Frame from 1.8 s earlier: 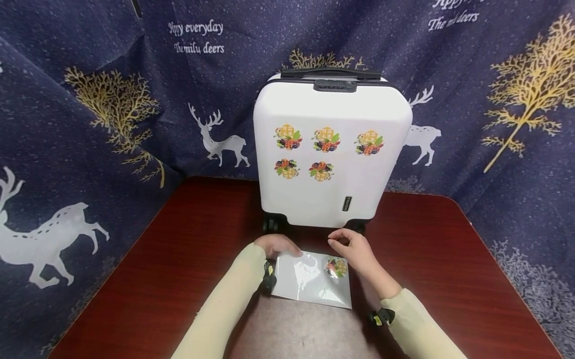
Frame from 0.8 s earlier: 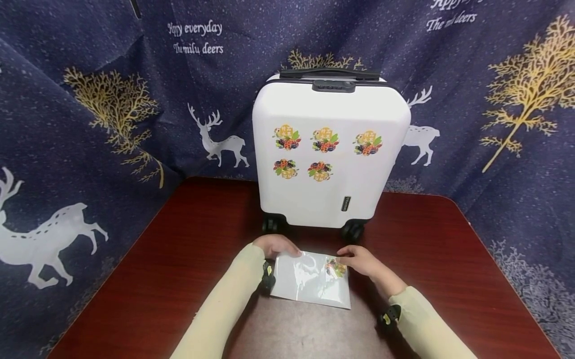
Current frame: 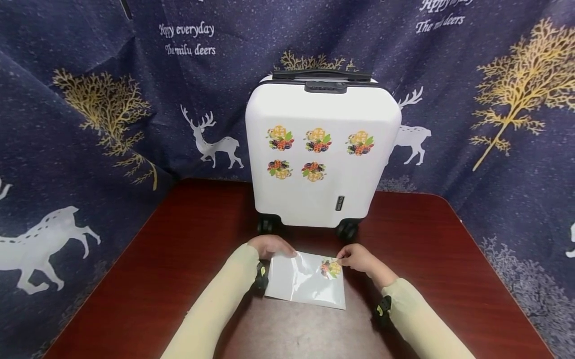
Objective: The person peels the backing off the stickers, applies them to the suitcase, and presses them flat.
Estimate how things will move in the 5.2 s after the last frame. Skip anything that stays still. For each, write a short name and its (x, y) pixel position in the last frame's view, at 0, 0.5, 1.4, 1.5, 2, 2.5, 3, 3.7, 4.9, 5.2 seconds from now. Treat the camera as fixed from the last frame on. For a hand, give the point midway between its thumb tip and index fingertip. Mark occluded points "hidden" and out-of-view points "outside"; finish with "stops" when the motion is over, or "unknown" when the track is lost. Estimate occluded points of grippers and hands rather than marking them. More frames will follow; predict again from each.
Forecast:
left hand: (294, 259) (295, 259) (319, 258) stops
right hand: (336, 264) (339, 263) (340, 264) (339, 264) (337, 261) (328, 256) stops

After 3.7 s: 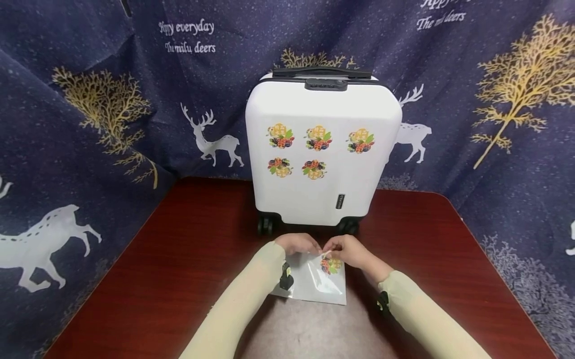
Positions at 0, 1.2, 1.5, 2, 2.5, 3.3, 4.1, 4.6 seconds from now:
right hand: (325, 256) (326, 255) (327, 256) (328, 257) (331, 259) (334, 261) (339, 262) (341, 261)

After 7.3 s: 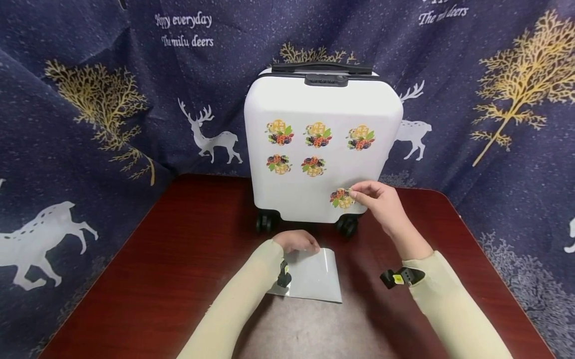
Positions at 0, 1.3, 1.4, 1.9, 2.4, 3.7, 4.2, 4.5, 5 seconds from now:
colorful fruit sticker: (342, 198) (351, 173) (351, 174) (353, 171) stops
right hand: (351, 193) (361, 170) (360, 170) (362, 167) (363, 164) (365, 166) (361, 168) (363, 167) (364, 164)

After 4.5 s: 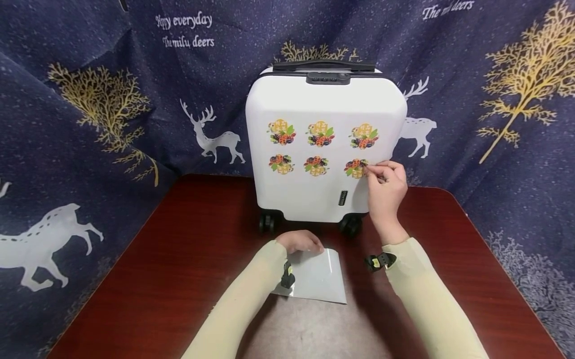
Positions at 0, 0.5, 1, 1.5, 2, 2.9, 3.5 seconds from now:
right hand: (367, 166) (368, 163) (370, 166) (368, 191) (360, 227) (338, 265) (342, 269)

